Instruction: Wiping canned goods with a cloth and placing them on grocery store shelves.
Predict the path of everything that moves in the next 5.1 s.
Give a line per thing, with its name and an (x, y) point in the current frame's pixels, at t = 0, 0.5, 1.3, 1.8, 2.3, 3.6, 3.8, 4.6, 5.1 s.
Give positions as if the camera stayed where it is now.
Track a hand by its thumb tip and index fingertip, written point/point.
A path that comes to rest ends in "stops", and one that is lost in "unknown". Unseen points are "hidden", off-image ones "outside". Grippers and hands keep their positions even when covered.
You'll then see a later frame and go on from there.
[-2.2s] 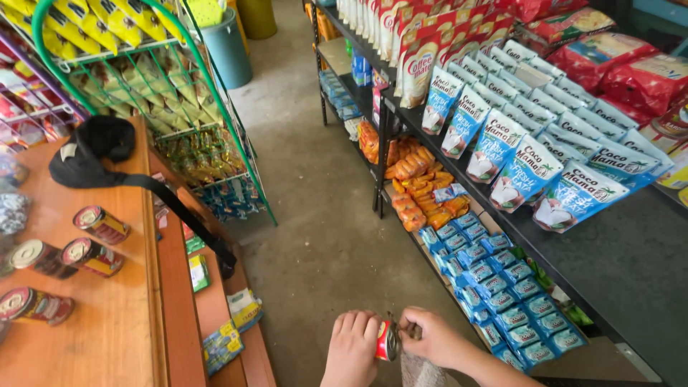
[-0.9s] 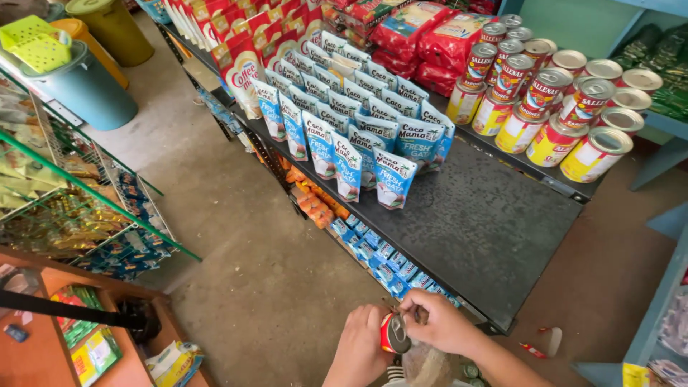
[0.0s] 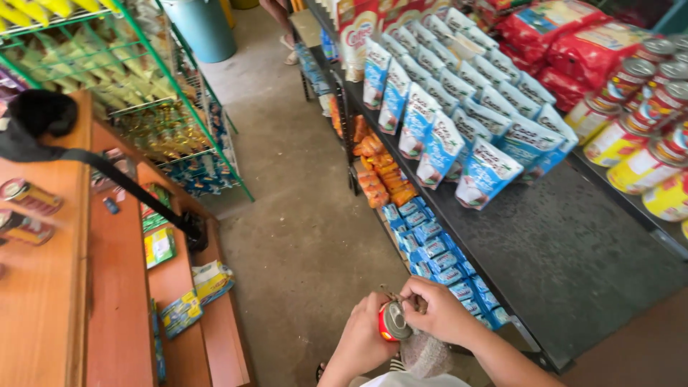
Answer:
red and yellow pull-tab can: (392, 321) (277, 319) outside outside (189, 375) outside outside outside outside
grey-beige wiping cloth: (426, 353) (334, 350) outside (144, 352) hidden outside outside outside outside
left hand: (395, 336)/(391, 303) (280, 325)/(261, 306) outside (157, 372)/outside (190, 368)/outside outside outside outside outside
right hand: (406, 309)/(406, 305) (304, 315)/(310, 312) outside (128, 362)/(120, 367) (137, 374)/outside outside outside outside outside

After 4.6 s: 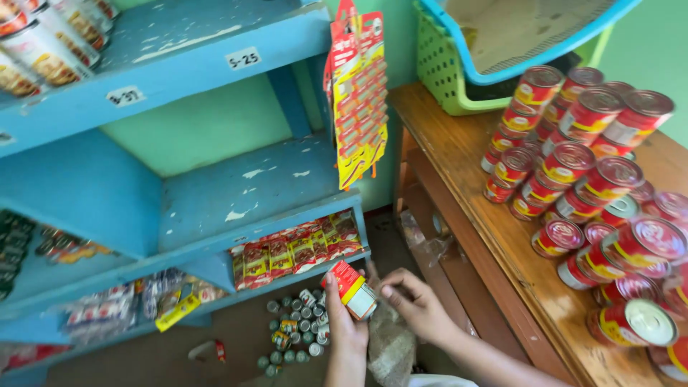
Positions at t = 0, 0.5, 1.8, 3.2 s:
red and yellow pull-tab can: (351, 290) (357, 298) (316, 316) outside
grey-beige wiping cloth: (390, 346) (404, 330) (363, 354) outside
left hand: (322, 280)/(348, 269) (326, 293)/(354, 276) (290, 322)/(305, 286) outside
right hand: (384, 294)/(380, 290) (375, 281)/(371, 278) (343, 325)/(338, 313) outside

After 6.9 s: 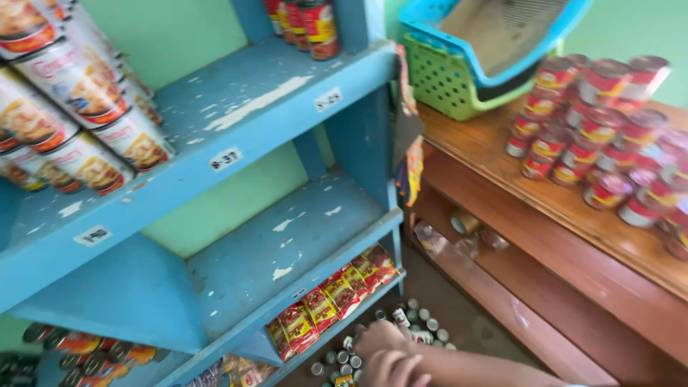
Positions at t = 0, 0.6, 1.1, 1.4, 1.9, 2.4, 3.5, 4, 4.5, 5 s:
right hand: (376, 341)/(369, 338) (512, 333)/(511, 332) outside outside outside outside outside/(583, 382) outside outside outside

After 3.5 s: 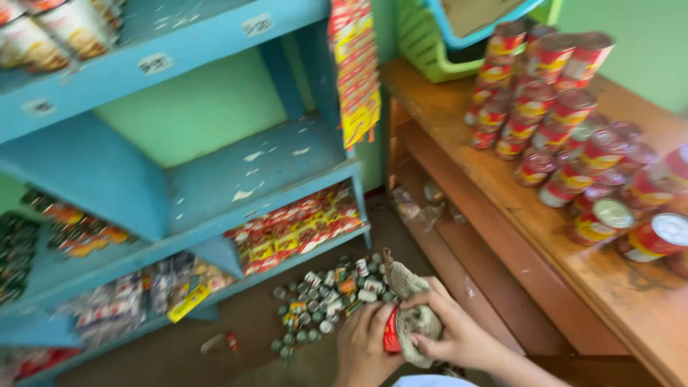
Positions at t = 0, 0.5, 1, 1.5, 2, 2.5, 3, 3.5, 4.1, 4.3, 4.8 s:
grey-beige wiping cloth: (415, 317) outside outside outside outside outside outside outside outside outside outside
red and yellow pull-tab can: (391, 329) outside outside outside outside outside outside (246, 386) outside outside (242, 385)
left hand: (407, 343)/(392, 303) outside/(276, 359) outside/(232, 386) outside outside/(247, 382) outside/(240, 372) outside/(245, 364) outside/(242, 363) outside/(237, 364) outside/(233, 366) outside/(237, 360)
right hand: (412, 342)/(403, 309) (296, 379)/(290, 358) outside/(250, 377) outside/(261, 379) outside outside/(242, 371) outside/(248, 369) outside/(256, 363) outside/(244, 383) outside/(247, 372) outside/(247, 374)

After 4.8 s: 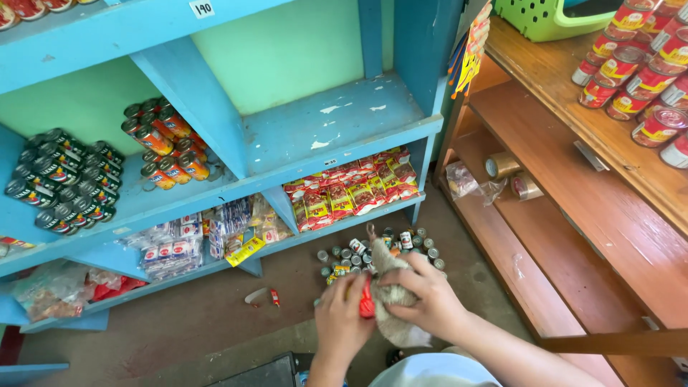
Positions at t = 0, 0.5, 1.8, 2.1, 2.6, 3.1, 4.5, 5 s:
grey-beige wiping cloth: (397, 298) (402, 281) (383, 261) (356, 294) (398, 271) (600, 265) outside (641, 242)
red and yellow pull-tab can: (365, 299) (373, 298) (374, 308) (341, 298) (373, 294) (537, 297) hidden hidden
left hand: (374, 310)/(365, 273) (378, 312)/(370, 274) (340, 290)/(372, 282) (324, 289)/(352, 273) (362, 281)/(369, 267) (521, 257)/(531, 249) unknown
right hand: (394, 306)/(385, 283) (400, 297)/(393, 274) (369, 291)/(362, 254) (359, 319)/(347, 288) (390, 281)/(387, 245) (592, 261)/(587, 228) outside (621, 257)/(616, 244)

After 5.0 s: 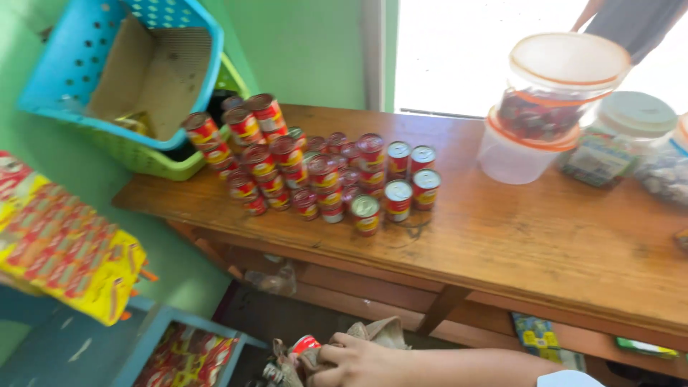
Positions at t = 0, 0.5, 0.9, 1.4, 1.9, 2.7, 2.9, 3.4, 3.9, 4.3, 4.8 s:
grey-beige wiping cloth: (333, 353) outside outside outside (215, 385) outside outside outside outside outside outside
right hand: (332, 385)/(321, 377) outside outside outside outside outside outside outside outside outside outside

